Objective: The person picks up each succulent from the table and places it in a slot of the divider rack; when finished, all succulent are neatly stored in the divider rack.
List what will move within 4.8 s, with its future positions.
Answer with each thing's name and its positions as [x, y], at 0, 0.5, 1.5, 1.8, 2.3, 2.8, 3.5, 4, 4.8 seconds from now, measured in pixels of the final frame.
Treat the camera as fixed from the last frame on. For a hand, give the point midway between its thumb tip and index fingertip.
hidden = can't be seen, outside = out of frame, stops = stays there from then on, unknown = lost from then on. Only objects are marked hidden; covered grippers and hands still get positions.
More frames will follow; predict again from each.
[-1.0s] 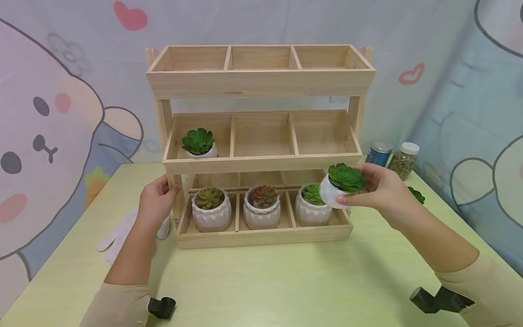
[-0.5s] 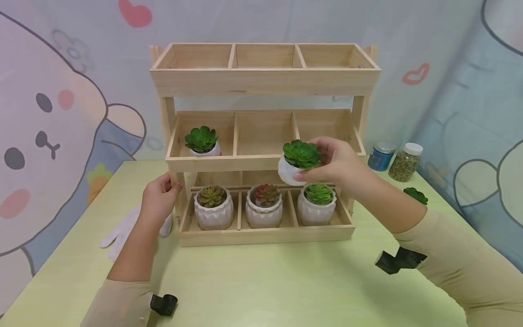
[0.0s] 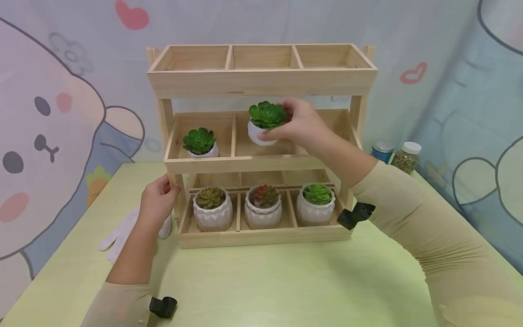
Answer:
green succulent in white pot: [266, 123] [261, 137] [264, 143] stops
green succulent in white pot: [413, 199] [413, 199] [413, 199] [413, 199] [413, 199] [413, 199] [413, 199] [410, 201] [406, 191]
right hand: [263, 128] [259, 137] [263, 142] [268, 141] [332, 151] [393, 170] [405, 193] [399, 200] [394, 190]

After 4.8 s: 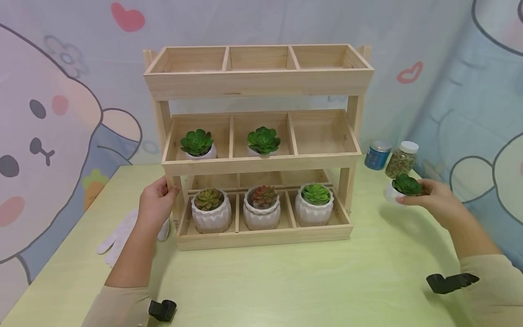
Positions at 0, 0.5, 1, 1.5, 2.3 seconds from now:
green succulent in white pot: [403, 190] [389, 184] [364, 153] [334, 127] hidden
right hand: [392, 189] [377, 185] [356, 157] [329, 133] unknown

